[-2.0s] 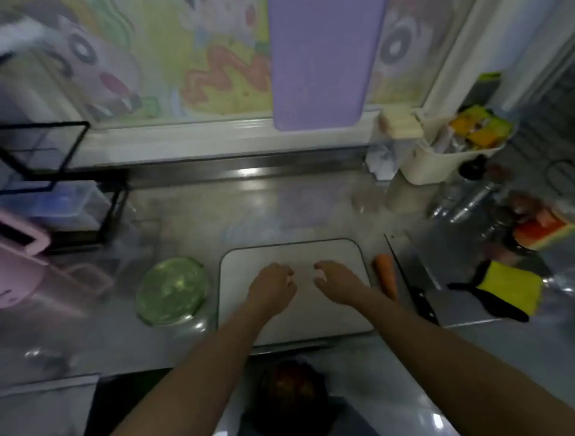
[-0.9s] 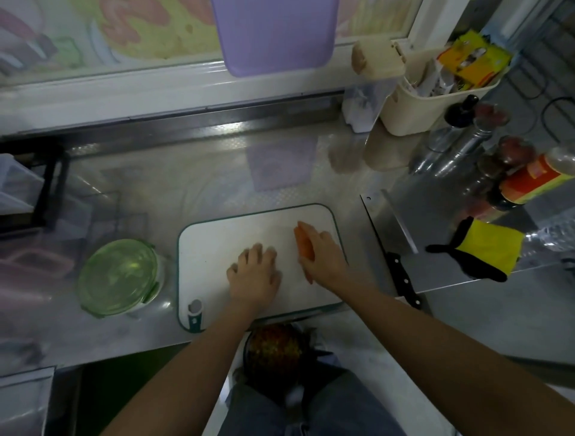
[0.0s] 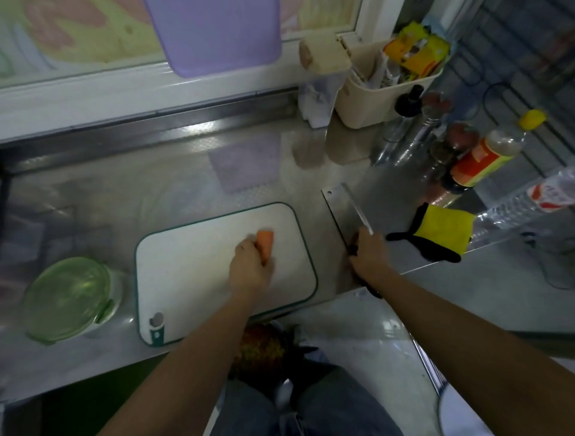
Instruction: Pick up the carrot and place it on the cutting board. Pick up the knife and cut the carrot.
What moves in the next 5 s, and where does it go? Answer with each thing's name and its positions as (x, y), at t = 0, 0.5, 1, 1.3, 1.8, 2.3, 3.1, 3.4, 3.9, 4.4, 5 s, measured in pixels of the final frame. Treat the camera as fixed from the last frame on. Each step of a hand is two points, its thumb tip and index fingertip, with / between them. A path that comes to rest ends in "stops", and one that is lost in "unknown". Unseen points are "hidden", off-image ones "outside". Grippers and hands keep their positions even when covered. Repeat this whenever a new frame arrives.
orange carrot: (263, 245) (236, 268) (232, 269) (232, 270) (232, 270) (232, 271) (230, 269) (231, 269) (231, 270) (229, 270) (222, 277)
cleaver knife with black handle: (351, 220) (257, 224) (244, 245) (239, 241) (238, 243) (246, 255) (238, 241) (240, 247) (237, 253) (235, 249) (230, 252)
left hand: (272, 257)/(252, 242) (234, 279)/(231, 258) (235, 274)/(229, 269) (236, 266)/(230, 272) (234, 267)/(230, 269) (228, 271)/(229, 272) (232, 265)/(234, 264) (230, 268)/(233, 261) (231, 270)/(232, 265) (228, 276)/(229, 268) (223, 280)/(218, 275)
right hand: (352, 255)/(360, 239) (272, 244)/(277, 246) (254, 263)/(261, 259) (251, 258)/(254, 243) (251, 261)/(252, 244) (263, 271)/(265, 266) (251, 262)/(252, 249) (257, 264)/(254, 246) (255, 271)/(250, 254) (252, 271)/(254, 259) (247, 269)/(248, 257)

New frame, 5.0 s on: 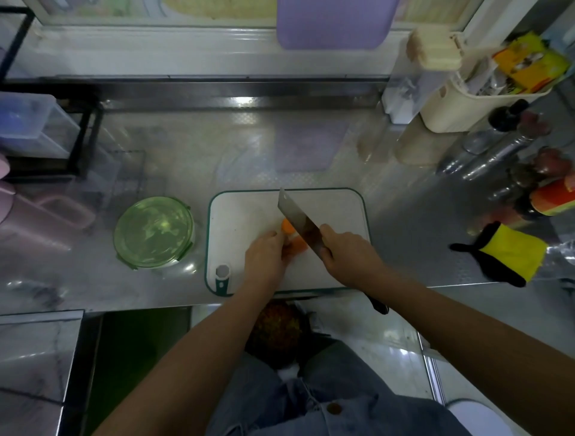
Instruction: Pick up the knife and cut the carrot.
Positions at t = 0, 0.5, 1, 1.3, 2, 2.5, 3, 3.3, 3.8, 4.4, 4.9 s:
orange carrot: (294, 245) (258, 238) (299, 238) stops
cleaver knife with black handle: (304, 225) (291, 230) (329, 214) (315, 217) (313, 227) (304, 226) (304, 225) (301, 225) (309, 216) (311, 222) (307, 224)
left hand: (290, 250)/(285, 244) (258, 247)/(250, 242) (298, 246)/(293, 235) (306, 238)/(293, 242) (294, 241)/(295, 235) (299, 241)/(297, 240) stops
right hand: (322, 244)/(323, 233) (304, 248)/(308, 239) (339, 232)/(345, 222) (329, 238)/(330, 223) (333, 249)/(331, 238) (324, 253)/(323, 236) (322, 248)/(319, 229) (321, 249)/(314, 222) (325, 233)/(324, 221) (326, 238)/(325, 220) (326, 244)/(323, 230)

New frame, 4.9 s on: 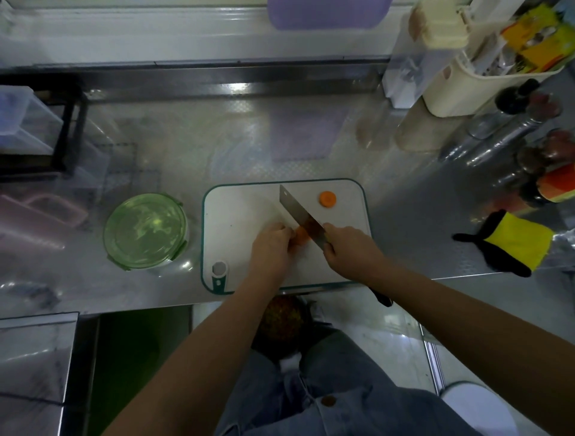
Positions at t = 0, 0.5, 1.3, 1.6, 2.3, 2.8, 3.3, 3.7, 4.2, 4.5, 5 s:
orange carrot: (299, 236) (297, 236) (298, 237) (297, 237) (296, 237) (296, 237) (301, 241) (299, 250) stops
cleaver knife with black handle: (305, 218) (298, 214) (304, 203) (303, 211) (291, 212) (296, 217) (308, 218) (310, 229) (302, 229) (304, 230) (292, 226)
left hand: (294, 240)/(293, 239) (295, 236)/(289, 239) (300, 238)/(293, 242) (299, 239)/(293, 239) (292, 241)/(294, 238) (295, 237)/(289, 241) (296, 246)/(293, 233) (297, 254)/(288, 243) (297, 251)/(286, 254) (295, 254)/(289, 255) (291, 253)/(290, 254)
right hand: (325, 239)/(321, 224) (314, 235)/(315, 225) (322, 221)/(322, 201) (319, 229)/(318, 209) (315, 247)/(312, 232) (320, 241)/(314, 222) (326, 236)/(330, 223) (327, 249)/(332, 243) (322, 248)/(322, 232) (325, 248)/(322, 231) (315, 252)/(309, 229)

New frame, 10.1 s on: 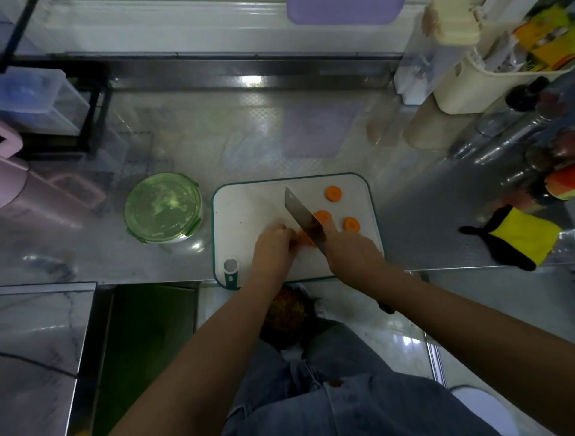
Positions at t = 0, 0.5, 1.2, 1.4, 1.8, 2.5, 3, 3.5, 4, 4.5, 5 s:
cleaver knife with black handle: (306, 219) (299, 216) (306, 219) (302, 219) (297, 217) (298, 218) (303, 219) (293, 215) (295, 214) (299, 218) (290, 217)
right hand: (328, 238)/(323, 213) (318, 251)/(319, 231) (326, 236)/(324, 213) (325, 240)/(321, 222) (321, 256)/(320, 235) (319, 238)/(314, 219) (323, 240)/(319, 216) (313, 241)/(313, 223) (314, 235)/(313, 220) (319, 236)/(316, 218) (315, 250)/(311, 232)

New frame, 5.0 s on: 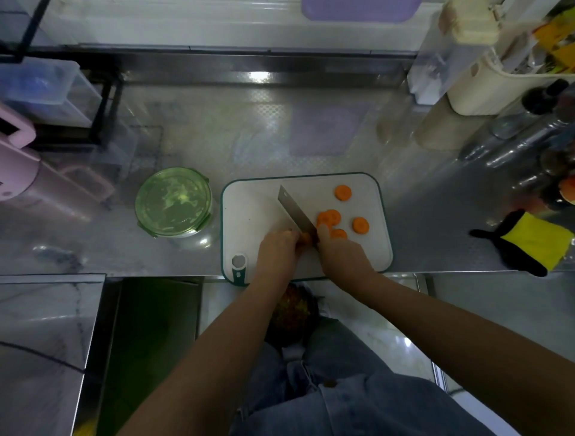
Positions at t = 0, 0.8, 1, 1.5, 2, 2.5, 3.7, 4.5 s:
orange carrot: (305, 239) (302, 241) (302, 241) (301, 240) (299, 242) (298, 243) (295, 244) (294, 246)
left hand: (303, 240)/(301, 242) (301, 239)/(296, 245) (303, 239)/(297, 245) (300, 241)/(300, 241) (294, 241)/(293, 246) (300, 239)/(297, 243) (295, 241)/(291, 244) (289, 245)/(289, 249)
right hand: (323, 249)/(320, 230) (326, 239)/(324, 215) (321, 240)/(317, 227) (317, 238)/(313, 226) (322, 238)/(322, 219) (318, 247)/(315, 236) (318, 259)/(312, 245) (315, 239)/(311, 227)

